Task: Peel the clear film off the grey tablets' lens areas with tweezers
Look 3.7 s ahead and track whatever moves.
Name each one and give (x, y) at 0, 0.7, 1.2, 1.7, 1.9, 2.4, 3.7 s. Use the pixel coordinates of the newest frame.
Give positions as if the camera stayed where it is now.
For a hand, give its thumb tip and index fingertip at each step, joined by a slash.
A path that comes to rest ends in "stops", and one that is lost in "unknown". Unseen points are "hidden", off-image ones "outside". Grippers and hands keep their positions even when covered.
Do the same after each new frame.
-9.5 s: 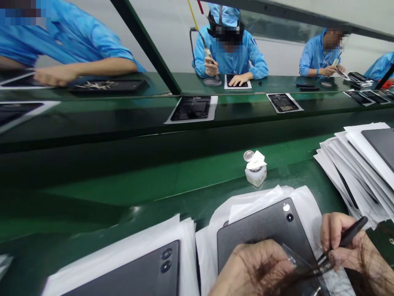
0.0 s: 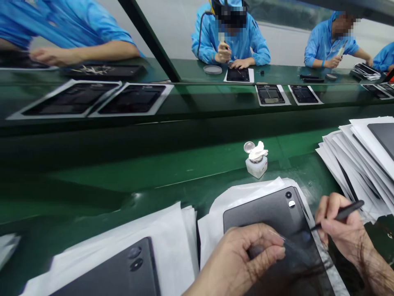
black tweezers: (339, 215) (317, 188) (318, 189) (319, 187) (329, 202) (328, 241) (323, 200)
left hand: (286, 249)/(281, 251) (286, 253)/(284, 256) (287, 253)/(285, 257) (286, 252)/(283, 254) (289, 256)/(282, 263) (292, 259)/(277, 273) (290, 261)/(278, 271)
right hand: (321, 222)/(331, 221) (301, 187)/(310, 191) (300, 187)/(310, 192) (306, 185)/(312, 189) (310, 207)/(319, 207) (293, 254)/(306, 255) (306, 198)/(315, 202)

